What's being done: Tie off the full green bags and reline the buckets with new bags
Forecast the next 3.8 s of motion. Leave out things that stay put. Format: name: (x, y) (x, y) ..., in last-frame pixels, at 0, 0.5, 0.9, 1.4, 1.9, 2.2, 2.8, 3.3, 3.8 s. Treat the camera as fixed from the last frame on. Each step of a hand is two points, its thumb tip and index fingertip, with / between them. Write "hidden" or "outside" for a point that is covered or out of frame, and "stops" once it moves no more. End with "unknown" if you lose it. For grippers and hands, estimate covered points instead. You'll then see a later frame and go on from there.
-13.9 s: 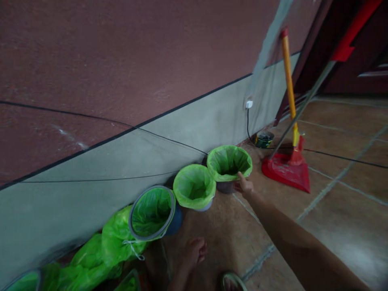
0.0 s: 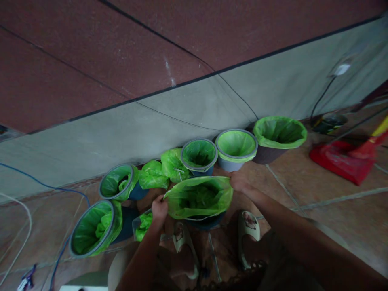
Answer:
full green drawstring bag: (199, 199) (203, 201) (203, 203) (203, 202) (203, 195) (203, 190) (206, 196) (199, 198) (194, 204)
left hand: (168, 198)/(170, 197) (188, 211)/(185, 210) (195, 222)/(192, 217) (197, 220)/(195, 215) (198, 219)/(196, 212) (191, 215)/(182, 198) (197, 192)/(201, 199) (183, 186)/(189, 193) (179, 164)/(184, 172)
right hand: (229, 184)/(229, 184) (218, 180)/(217, 176) (215, 182)/(214, 177) (202, 195)/(201, 196) (197, 217)/(198, 220) (188, 211)/(186, 214) (210, 175)/(210, 171) (197, 164)/(196, 166) (186, 182)/(187, 184)

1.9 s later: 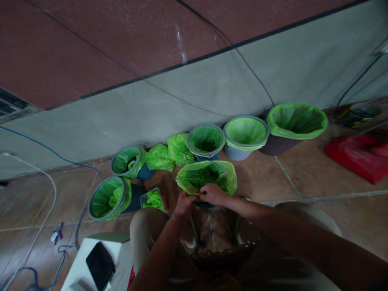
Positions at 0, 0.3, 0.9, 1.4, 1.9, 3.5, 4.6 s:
full green drawstring bag: (206, 178) (206, 172) (209, 179) (202, 179) (197, 182) (201, 184) (202, 182)
left hand: (199, 197)/(198, 192) (194, 193)/(186, 178) (201, 174)/(204, 181) (188, 166)/(193, 173) (185, 144)/(190, 152) (204, 165)/(208, 169) (199, 166)/(205, 164)
right hand: (199, 196)/(199, 199) (191, 188)/(189, 191) (214, 160)/(215, 156) (203, 148)/(201, 149) (191, 163)/(192, 166) unknown

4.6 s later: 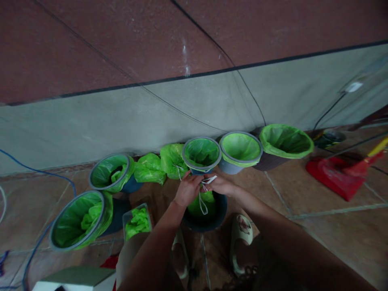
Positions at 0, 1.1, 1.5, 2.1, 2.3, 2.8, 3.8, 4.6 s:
left hand: (198, 184)/(205, 182) (195, 182)/(197, 188) (196, 175)/(196, 180) (203, 178)/(201, 176) (208, 179)/(206, 180) (202, 174)/(202, 177) (201, 180)/(199, 173) (203, 184)/(205, 186)
right hand: (203, 188)/(203, 189) (214, 170)/(212, 172) (212, 170)/(209, 170) (206, 169)/(204, 169) (203, 175)/(198, 174) (200, 181)/(196, 169) (205, 181)/(200, 182) (203, 183)/(203, 182)

